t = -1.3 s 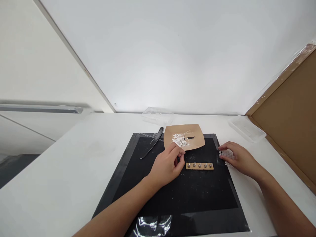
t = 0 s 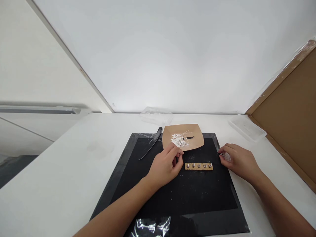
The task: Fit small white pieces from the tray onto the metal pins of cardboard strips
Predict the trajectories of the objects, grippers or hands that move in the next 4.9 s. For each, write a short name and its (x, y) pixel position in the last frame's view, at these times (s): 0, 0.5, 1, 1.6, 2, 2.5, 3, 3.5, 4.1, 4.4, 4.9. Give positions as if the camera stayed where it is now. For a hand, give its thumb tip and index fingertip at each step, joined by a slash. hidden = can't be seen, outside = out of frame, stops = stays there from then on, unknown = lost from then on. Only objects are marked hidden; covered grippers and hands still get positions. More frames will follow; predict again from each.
left hand: (179, 156)/(182, 156) (179, 156)/(182, 156) (180, 154)/(181, 155) (181, 158)/(179, 162) (176, 164)/(178, 163) (177, 164)/(175, 167) (179, 158)/(175, 165) stops
right hand: (223, 155)/(221, 155) (224, 155)/(221, 155) (223, 157)/(220, 155) (224, 157)/(220, 155) (225, 157)/(220, 155) (224, 159)/(220, 156) (224, 158)/(220, 157) (224, 157)/(219, 156) (223, 158)/(221, 159) stops

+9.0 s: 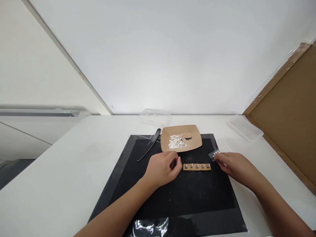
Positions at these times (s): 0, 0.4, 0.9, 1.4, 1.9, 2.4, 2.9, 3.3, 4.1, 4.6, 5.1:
small white piece: hidden hidden hidden hidden hidden hidden hidden (202, 161) (192, 163) stops
left hand: (178, 158)/(175, 164) (178, 157)/(174, 165) (178, 158)/(174, 165) (178, 158)/(174, 165) (178, 158)/(174, 165) (178, 158)/(175, 164) (178, 157)/(174, 165) (192, 172)/(196, 164) (189, 169)/(193, 164) (189, 168)/(192, 168) (187, 170)/(191, 170)
right hand: (221, 161)/(216, 164) (221, 161)/(216, 163) (219, 159)/(215, 159) (219, 159)/(215, 161) (218, 159)/(220, 165) (220, 159)/(215, 160) (218, 159)/(216, 160) (207, 163)/(203, 163) (192, 164)/(191, 164) (192, 164)/(192, 165) (192, 166)/(193, 167)

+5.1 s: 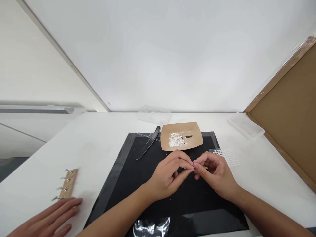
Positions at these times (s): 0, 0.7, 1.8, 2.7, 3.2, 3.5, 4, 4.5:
small white piece: (194, 164) (186, 162) (186, 167) stops
left hand: (188, 170)/(193, 170) (184, 163)/(185, 164) (190, 167)/(184, 170) (188, 165)/(184, 169) (188, 164)/(184, 169) (187, 166)/(183, 170) stops
right hand: (193, 166)/(194, 167) (200, 160)/(197, 159) (192, 174)/(190, 169) stops

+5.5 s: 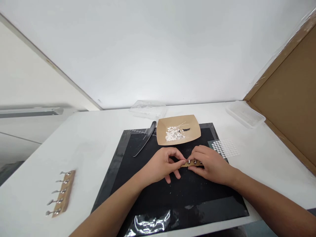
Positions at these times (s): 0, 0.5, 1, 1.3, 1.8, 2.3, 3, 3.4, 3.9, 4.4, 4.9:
left hand: (189, 162)/(185, 163) (190, 161)/(184, 162) (190, 162)/(184, 160) (190, 163)/(186, 164) (187, 164)/(187, 167) (183, 164)/(183, 165) (182, 163)/(182, 162) (184, 164)/(185, 165) (181, 165)/(187, 167) (183, 164)/(185, 163) (184, 164)/(184, 164)

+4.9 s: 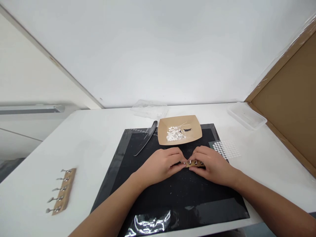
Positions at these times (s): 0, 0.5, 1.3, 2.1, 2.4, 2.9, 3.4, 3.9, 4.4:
left hand: (185, 164)/(185, 164) (176, 164)/(173, 162) (170, 166)/(167, 165) (164, 164)/(171, 166) (165, 164)/(171, 166) (164, 165)/(170, 167) (165, 165)/(165, 171) (181, 162)/(183, 167) (194, 164)/(187, 165)

